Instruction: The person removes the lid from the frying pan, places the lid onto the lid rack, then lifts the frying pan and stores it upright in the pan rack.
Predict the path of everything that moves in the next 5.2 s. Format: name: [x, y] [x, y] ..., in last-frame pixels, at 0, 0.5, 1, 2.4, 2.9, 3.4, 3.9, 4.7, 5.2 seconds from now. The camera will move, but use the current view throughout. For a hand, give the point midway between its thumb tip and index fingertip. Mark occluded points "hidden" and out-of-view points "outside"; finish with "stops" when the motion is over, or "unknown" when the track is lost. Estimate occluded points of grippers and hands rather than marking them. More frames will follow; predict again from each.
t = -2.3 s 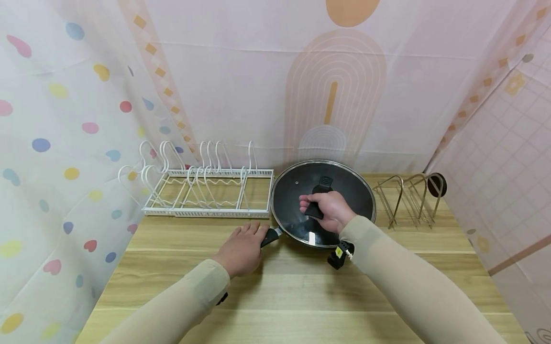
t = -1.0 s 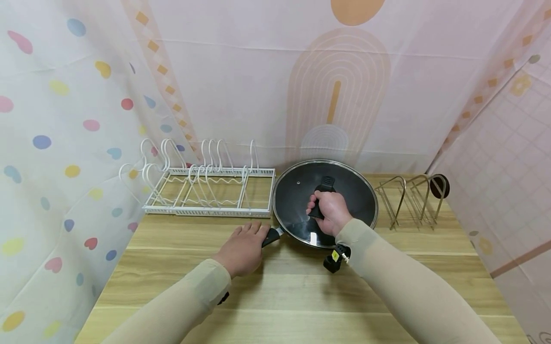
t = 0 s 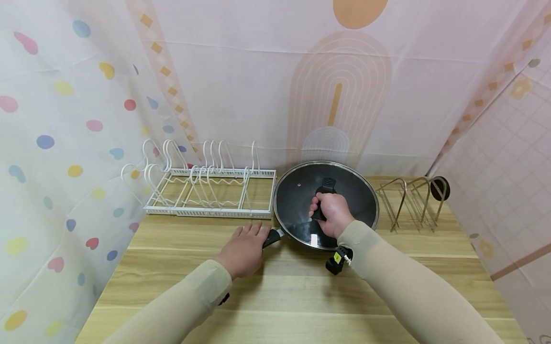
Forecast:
glass lid with black handle: [326, 204] [329, 202] [335, 201] [349, 196] [354, 193] [358, 191] [363, 190] [376, 187] [386, 186]
right hand: [303, 193] [308, 192] [313, 191] [326, 187] [330, 183] [334, 182] [338, 180] [351, 177] [359, 176]

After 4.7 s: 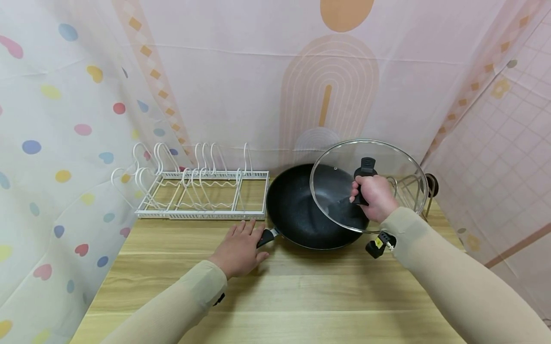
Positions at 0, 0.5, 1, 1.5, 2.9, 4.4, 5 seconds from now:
glass lid with black handle: [368, 185] [377, 185] [385, 182] [394, 179] [419, 174] [443, 170] [453, 165]
right hand: [342, 176] [350, 175] [359, 173] [365, 173] [385, 170] [403, 168] [412, 165]

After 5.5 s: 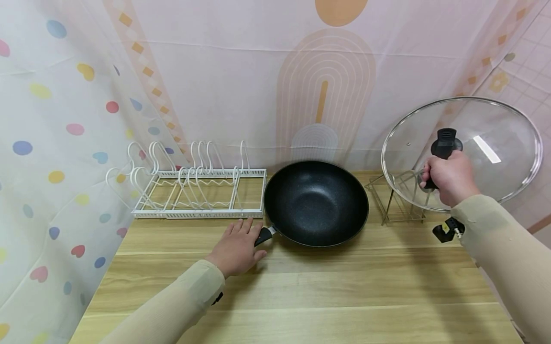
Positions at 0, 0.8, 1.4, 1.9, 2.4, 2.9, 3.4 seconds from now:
glass lid with black handle: [458, 156] [469, 150] [470, 149] [470, 150] [466, 153] [466, 156] hidden
right hand: [414, 161] [428, 153] [436, 153] [435, 156] [431, 159] [428, 161] unknown

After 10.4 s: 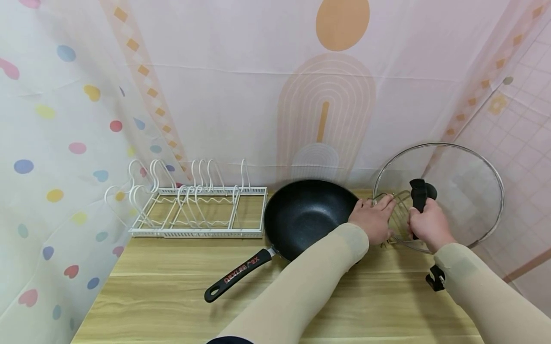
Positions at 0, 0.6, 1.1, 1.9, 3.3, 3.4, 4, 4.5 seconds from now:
right hand: [397, 204] [394, 202] [391, 199] [390, 201] [386, 205] stops

